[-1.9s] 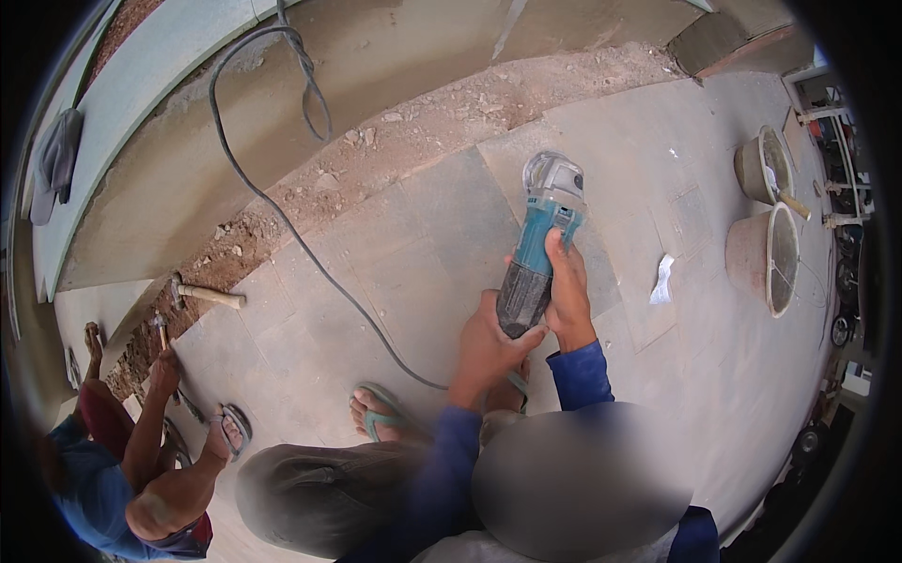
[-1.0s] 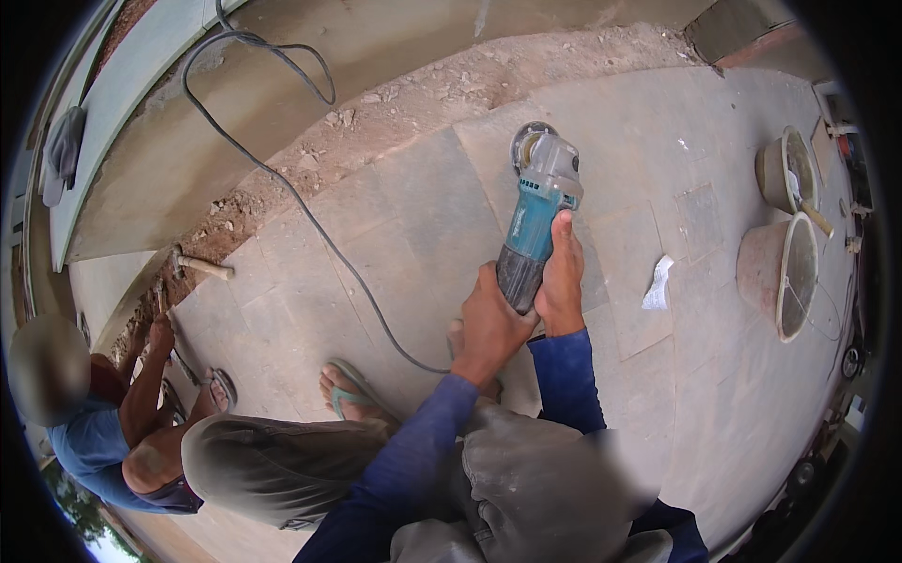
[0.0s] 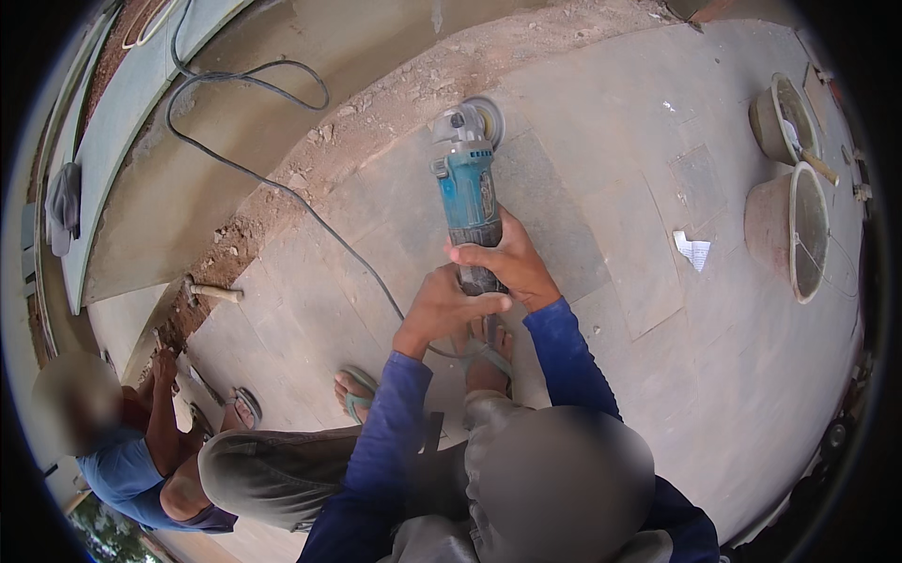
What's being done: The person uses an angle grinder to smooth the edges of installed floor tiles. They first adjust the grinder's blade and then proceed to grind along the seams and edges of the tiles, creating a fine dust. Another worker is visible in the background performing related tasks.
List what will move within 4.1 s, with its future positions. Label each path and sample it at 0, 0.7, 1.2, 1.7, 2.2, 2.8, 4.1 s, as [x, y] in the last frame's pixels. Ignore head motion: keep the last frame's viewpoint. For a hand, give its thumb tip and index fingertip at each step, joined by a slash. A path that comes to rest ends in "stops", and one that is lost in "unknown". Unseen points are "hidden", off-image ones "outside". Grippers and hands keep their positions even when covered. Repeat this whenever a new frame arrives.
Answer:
teal corded angle grinder: [469, 197] [413, 163] [416, 161] [418, 160] [418, 161] [418, 162] [421, 167]
left hand: [509, 306]/[483, 278] [433, 170]/[423, 181] [437, 168]/[425, 182] [436, 166]/[426, 178] [440, 167]/[429, 181] [438, 167]/[426, 181] [442, 177]/[429, 190]
right hand: [456, 252]/[464, 214] [406, 215]/[440, 184] [414, 209]/[444, 181] [416, 211]/[445, 182] [418, 210]/[448, 182] [421, 211]/[448, 183] [422, 217]/[452, 189]

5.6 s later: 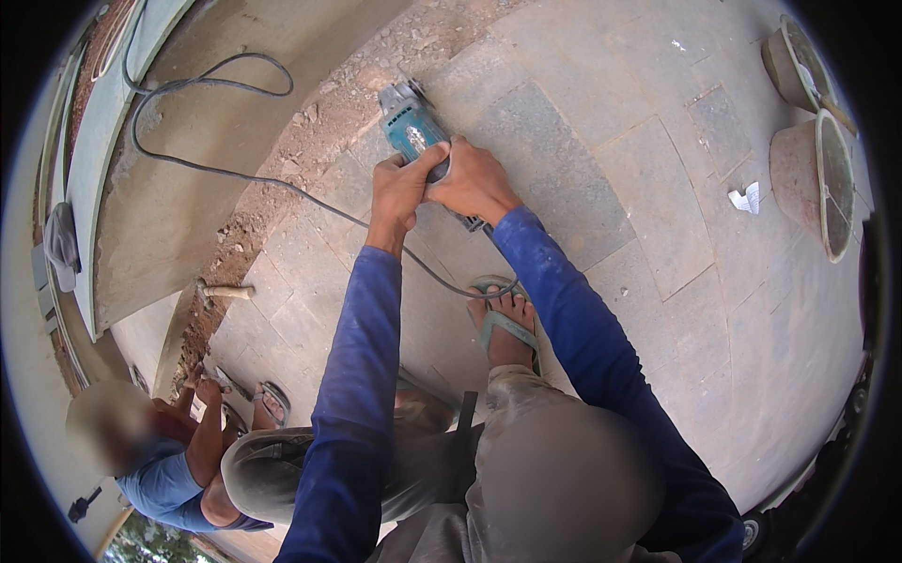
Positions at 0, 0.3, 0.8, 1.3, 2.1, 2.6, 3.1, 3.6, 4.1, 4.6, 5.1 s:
teal corded angle grinder: [419, 139] [417, 137] [418, 140] [425, 148] [437, 159] [442, 165] [442, 165] [442, 165] [397, 135] [413, 131] [412, 131]
left hand: [440, 147]/[430, 161] [439, 147]/[429, 160] [441, 148]/[433, 160] [450, 156]/[442, 168] [464, 171]/[451, 181] [468, 178]/[455, 186] [468, 178]/[456, 186] [470, 180]/[456, 189] [421, 144]/[414, 156] [437, 139]/[426, 153] [436, 139]/[428, 150]
right hand: [423, 194]/[454, 157] [424, 192]/[452, 156] [427, 195]/[454, 158] [433, 204]/[460, 166] [445, 216]/[470, 176] [449, 219]/[475, 186] [451, 219]/[476, 184] [452, 219]/[475, 186] [416, 188]/[437, 153] [422, 182]/[448, 148] [421, 183]/[447, 150]

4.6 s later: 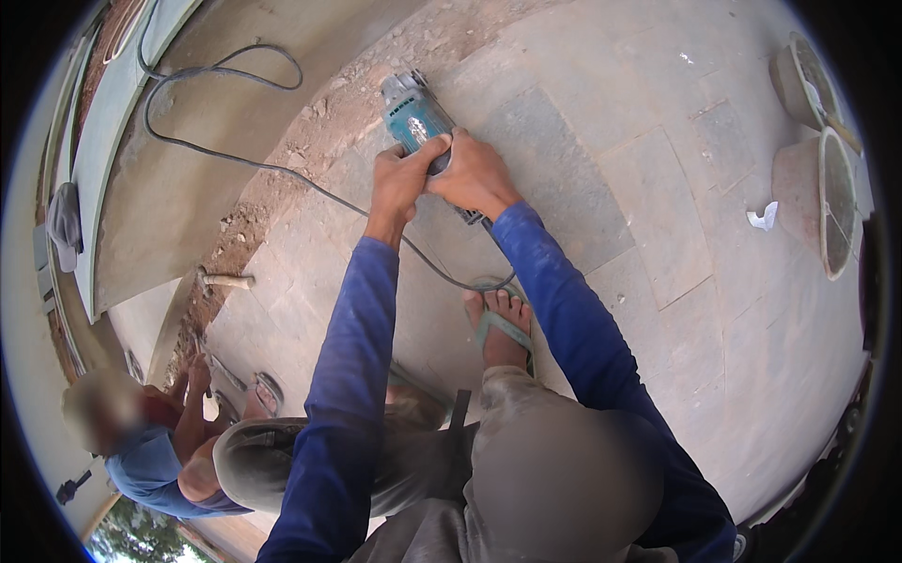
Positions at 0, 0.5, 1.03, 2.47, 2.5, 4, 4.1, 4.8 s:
teal corded angle grinder: [420, 129] [420, 130] [420, 131] [436, 150] [437, 151] [447, 162] [446, 162] [581, 146]
left hand: [444, 138]/[432, 152] [443, 139]/[434, 149] [443, 140]/[436, 152] [459, 160]/[449, 170] [460, 161]/[450, 171] [471, 177]/[460, 183] [471, 177]/[460, 184] [443, 198]/[414, 168]
right hand: [427, 180]/[454, 148] [426, 181]/[453, 150] [423, 187]/[454, 149] [441, 204]/[468, 169] [441, 205]/[468, 170] [453, 217]/[479, 182] [453, 216]/[479, 182] [554, 187]/[576, 164]

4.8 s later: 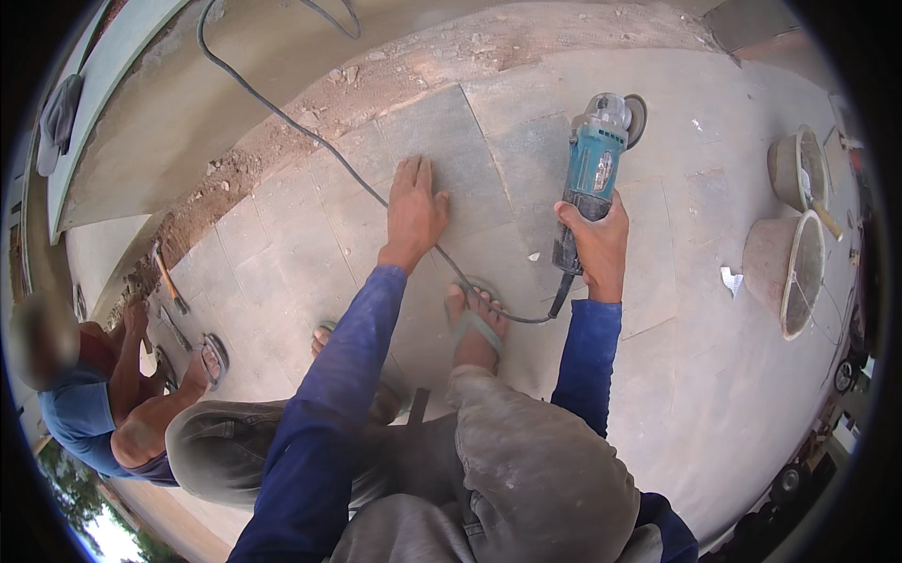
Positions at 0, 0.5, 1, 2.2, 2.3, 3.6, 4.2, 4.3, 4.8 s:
teal corded angle grinder: [592, 176] [646, 208] [683, 149] [535, 88] [534, 88] [525, 87] stops
left hand: [446, 192]/[425, 157] [502, 204]/[487, 159] [559, 184]/[554, 191] [564, 103]/[541, 104] [561, 103]/[540, 104] [546, 105]/[529, 108] stops
right hand: [560, 206]/[582, 191] [608, 229]/[628, 222] [645, 177]/[667, 167] [532, 135]/[552, 113] [533, 135]/[551, 114] [528, 134]/[543, 119] stops

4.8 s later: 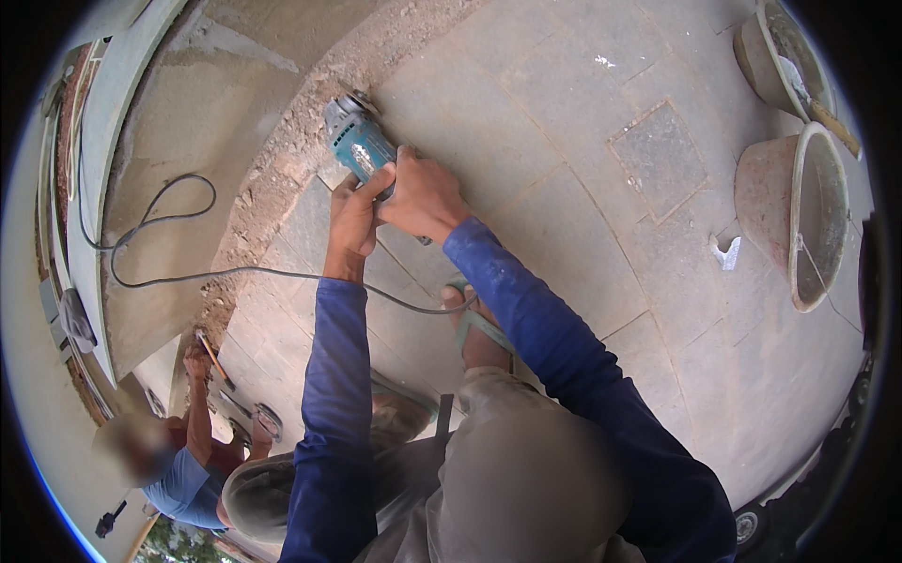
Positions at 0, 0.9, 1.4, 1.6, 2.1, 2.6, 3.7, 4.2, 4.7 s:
left hand: [387, 166]/[388, 164] [385, 178]/[382, 171] [392, 161]/[389, 160] [396, 161]/[394, 160] [395, 159]/[397, 159] [397, 164]/[398, 164] [399, 165]/[402, 169] stops
right hand: [388, 201]/[405, 170] [382, 211]/[401, 174] [391, 196]/[409, 161] [385, 205]/[410, 157] [388, 202]/[412, 161] [391, 204]/[413, 162] [399, 204]/[416, 167] [401, 207]/[419, 169] [404, 210]/[422, 172]

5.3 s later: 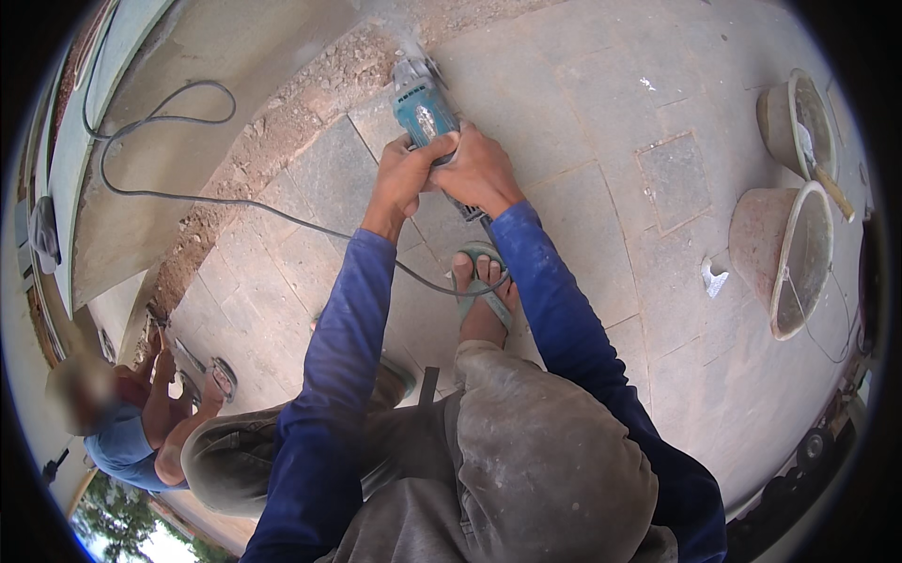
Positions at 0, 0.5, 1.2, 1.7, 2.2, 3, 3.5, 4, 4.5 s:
teal corded angle grinder: [427, 120] [428, 121] [432, 128] [433, 131] [436, 134] [441, 142] [442, 142] [442, 142] [384, 108]
left hand: [449, 134]/[445, 141] [450, 140]/[443, 141] [456, 143]/[450, 146] [458, 147]/[451, 149] [459, 155]/[452, 153] [465, 158]/[456, 158] [466, 160]/[458, 160] [468, 162]/[458, 160] [404, 131]/[401, 123]
right hand: [438, 171]/[459, 142] [440, 175]/[462, 144] [444, 181]/[466, 150] [444, 184]/[467, 155] [447, 186]/[470, 160] [446, 194]/[472, 164] [449, 195]/[474, 166] [450, 195]/[476, 165] [398, 174]/[427, 133]

